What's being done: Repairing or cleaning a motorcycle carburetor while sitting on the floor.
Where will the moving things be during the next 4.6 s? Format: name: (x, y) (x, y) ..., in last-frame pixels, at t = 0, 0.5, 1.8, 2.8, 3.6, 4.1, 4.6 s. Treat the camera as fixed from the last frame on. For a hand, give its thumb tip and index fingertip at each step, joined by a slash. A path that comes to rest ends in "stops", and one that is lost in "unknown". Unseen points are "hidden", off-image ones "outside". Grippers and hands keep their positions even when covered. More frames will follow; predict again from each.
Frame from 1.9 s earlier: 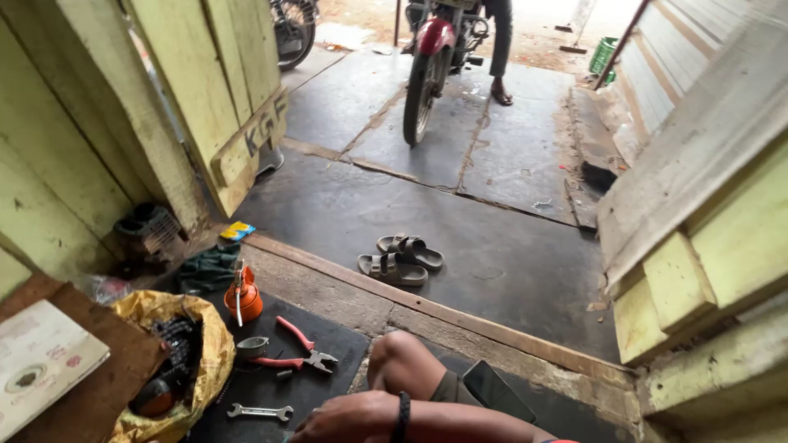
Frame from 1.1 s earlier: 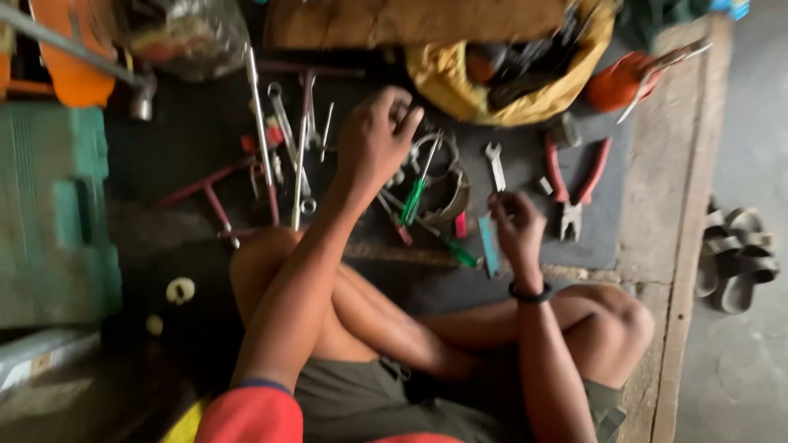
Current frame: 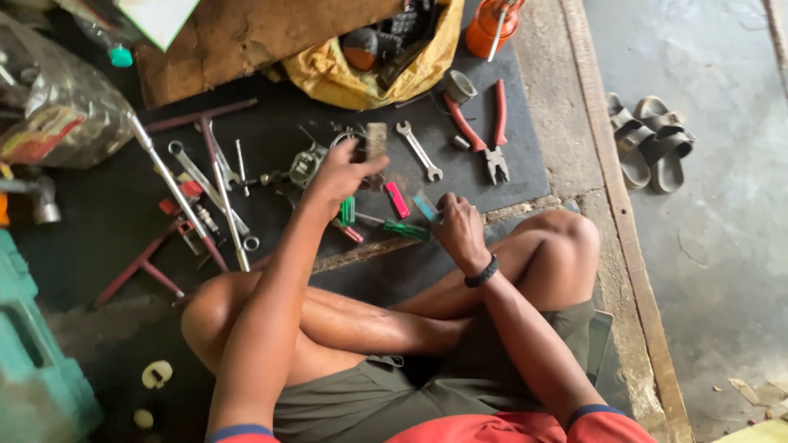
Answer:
curved metal brake shoe: (374, 150) (378, 141) (390, 173) (391, 183) stops
teal hacksaw blade piece: (427, 209) (408, 218) (426, 186) (411, 178) (412, 173) outside hidden
left hand: (388, 167)/(376, 154) (382, 167)/(372, 139) (394, 193)/(387, 164) (399, 191)/(394, 170) (399, 189)/(396, 180) (399, 188)/(392, 175) (400, 187)/(390, 175)
right hand: (434, 220)/(442, 208) (404, 215)/(411, 209) (429, 202)/(434, 179) (412, 195)/(417, 154) (410, 197)/(422, 153) (718, 197)/(755, 172) (550, 254)/(548, 238)

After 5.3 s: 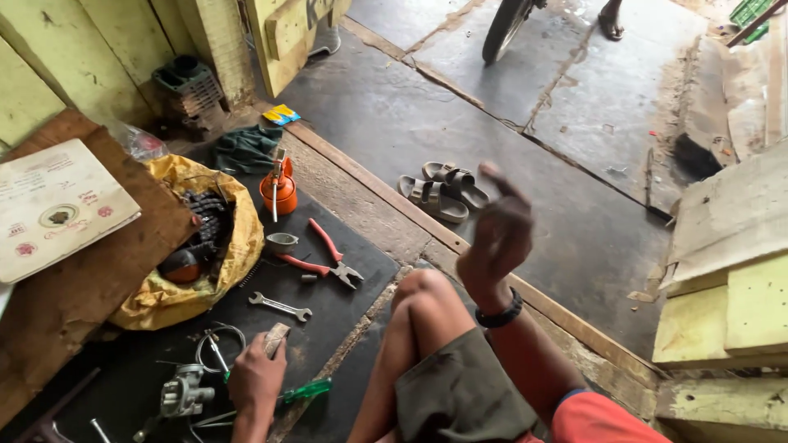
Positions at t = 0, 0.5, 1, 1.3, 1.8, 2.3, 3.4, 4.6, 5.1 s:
teal hacksaw blade piece: hidden (559, 137) (529, 262) (540, 251) (449, 279) (378, 302) (294, 329) (290, 333) (282, 328)
right hand: (508, 208)/(517, 185) (568, 182)/(556, 183) (442, 274)/(496, 258) (452, 267)/(505, 250) (477, 215)/(489, 203) (378, 314)/(368, 291) (302, 339)/(295, 314) (301, 347)/(287, 314) (294, 341)/(278, 306)

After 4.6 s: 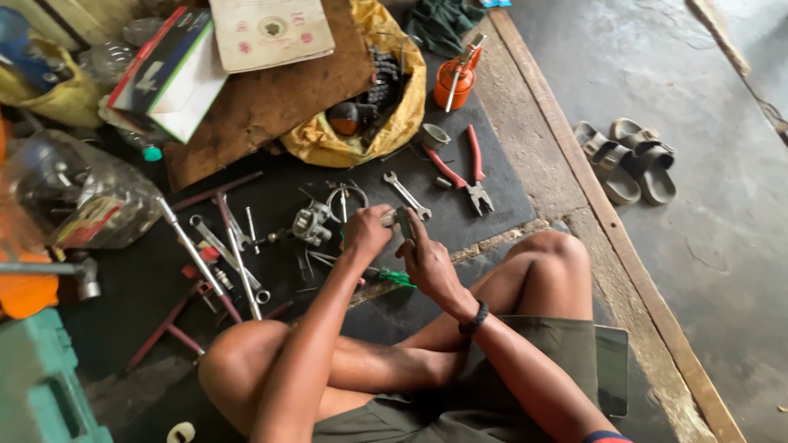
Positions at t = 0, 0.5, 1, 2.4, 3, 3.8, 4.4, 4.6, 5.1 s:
teal hacksaw blade piece: (405, 226) (400, 218) (399, 212) (398, 222) (444, 202) outside outside outside outside
left hand: (397, 221)/(390, 211) (395, 223)/(389, 217) (386, 220)/(387, 217) (394, 222)/(385, 220) (395, 232)/(387, 222) (395, 233)/(382, 223) (392, 234)/(378, 228) (395, 240)/(384, 232) (385, 233)/(373, 221)
right hand: (408, 243)/(410, 208) (404, 235)/(405, 197) (403, 232)/(407, 194) (403, 241)/(408, 203) (436, 214)/(446, 192) outside outside outside outside

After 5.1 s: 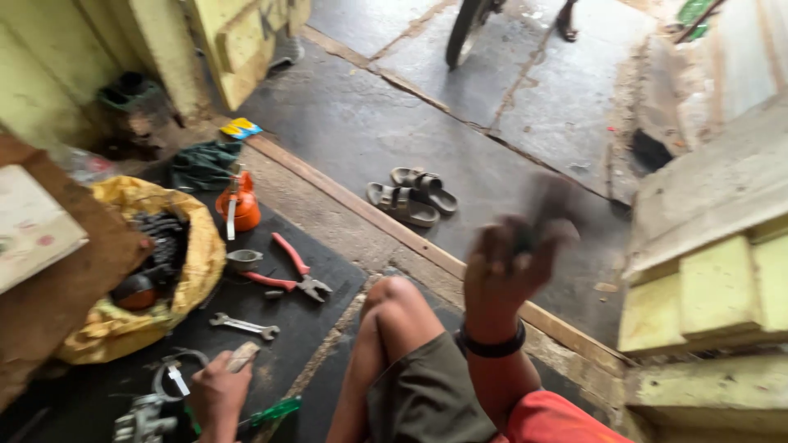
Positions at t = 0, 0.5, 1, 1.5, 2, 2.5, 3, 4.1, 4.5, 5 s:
curved metal brake shoe: (241, 357) (249, 357) (251, 355) (247, 354) (249, 345) (251, 349) (254, 347) (252, 344) (244, 334) (249, 335)
teal hacksaw blade piece: (526, 236) (358, 314) (303, 335) (265, 349) (303, 295) (510, 202) (601, 312) (300, 330) (263, 332) (250, 325)
left hand: (250, 357)/(232, 353) (259, 359)/(245, 362) (258, 363)/(238, 353) (258, 350)/(244, 353) (257, 343)/(242, 342) (260, 343)/(243, 348) (265, 346)/(247, 350) (266, 344)/(250, 341) (255, 330)/(241, 332) (257, 330)/(244, 334)
right hand: (553, 237)/(533, 244) (328, 335)/(324, 330) outside (273, 361)/(258, 336) (304, 305)/(295, 290) (522, 245)/(576, 198) (623, 312)/(569, 216) (286, 357)/(261, 327) (274, 346)/(259, 318) (263, 338)/(249, 309)

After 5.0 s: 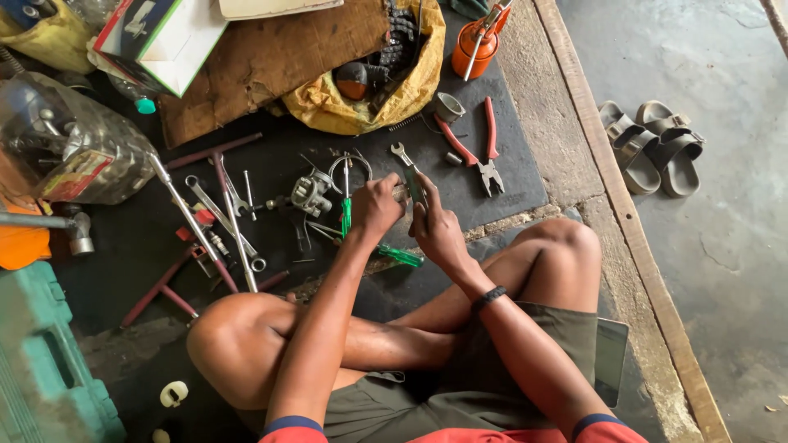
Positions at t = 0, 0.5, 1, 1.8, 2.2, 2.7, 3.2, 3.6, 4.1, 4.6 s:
teal hacksaw blade piece: (415, 188) (412, 198) (409, 186) (410, 187) (434, 203) (494, 183) outside (763, 276) outside (768, 399)
left hand: (409, 192)/(397, 188) (405, 192)/(391, 182) (406, 193)/(390, 187) (402, 198)/(394, 193) (406, 194)/(391, 187) (408, 198)/(393, 189) (406, 200)/(391, 193) (405, 201)/(391, 197) (406, 205)/(390, 196) (398, 206)/(382, 199)
right hand: (418, 208)/(423, 174) (415, 221)/(422, 189) (413, 209)/(417, 180) (414, 210)/(420, 180) (427, 217)/(438, 189) (487, 186)/(493, 177) outside outside outside (743, 366)/outside

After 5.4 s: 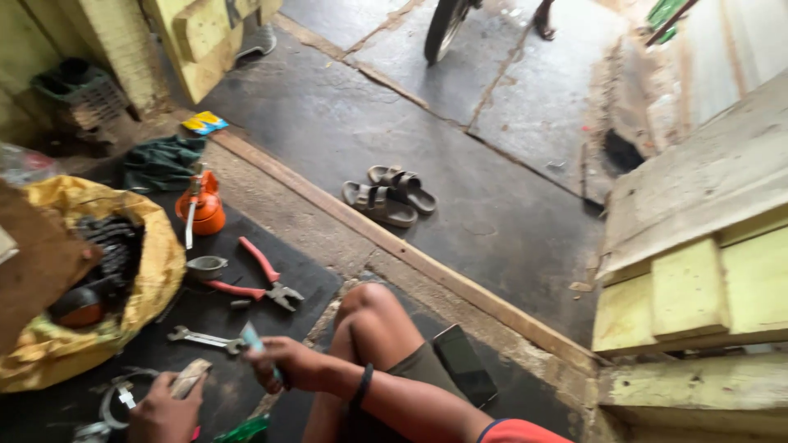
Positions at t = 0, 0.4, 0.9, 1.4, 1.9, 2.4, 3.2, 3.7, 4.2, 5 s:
curved metal brake shoe: (190, 378) (194, 377) (202, 365) (194, 368) (200, 371) (195, 374) (215, 372) (221, 373) (217, 378) (212, 373)
teal hacksaw blade piece: (257, 347) (261, 329) (242, 357) (188, 361) (199, 366) (196, 373) (216, 366) (213, 355) (211, 365) (211, 369)
left hand: (206, 377)/(183, 378) (211, 377)/(186, 380) (215, 362)/(197, 358) (209, 363)/(194, 363) (212, 366)/(198, 369) (204, 368)/(199, 377) (227, 369)/(216, 369) (226, 368)/(222, 374) (226, 370)/(217, 376) (225, 364)/(211, 374)
right hand: (251, 362)/(246, 360) (257, 346)/(260, 331) (247, 386)/(227, 353) (200, 368)/(185, 343) (209, 375)/(194, 349) (209, 381)/(198, 363) (226, 374)/(216, 353) (221, 370)/(212, 346) (220, 375)/(210, 351) (222, 378)/(204, 345)

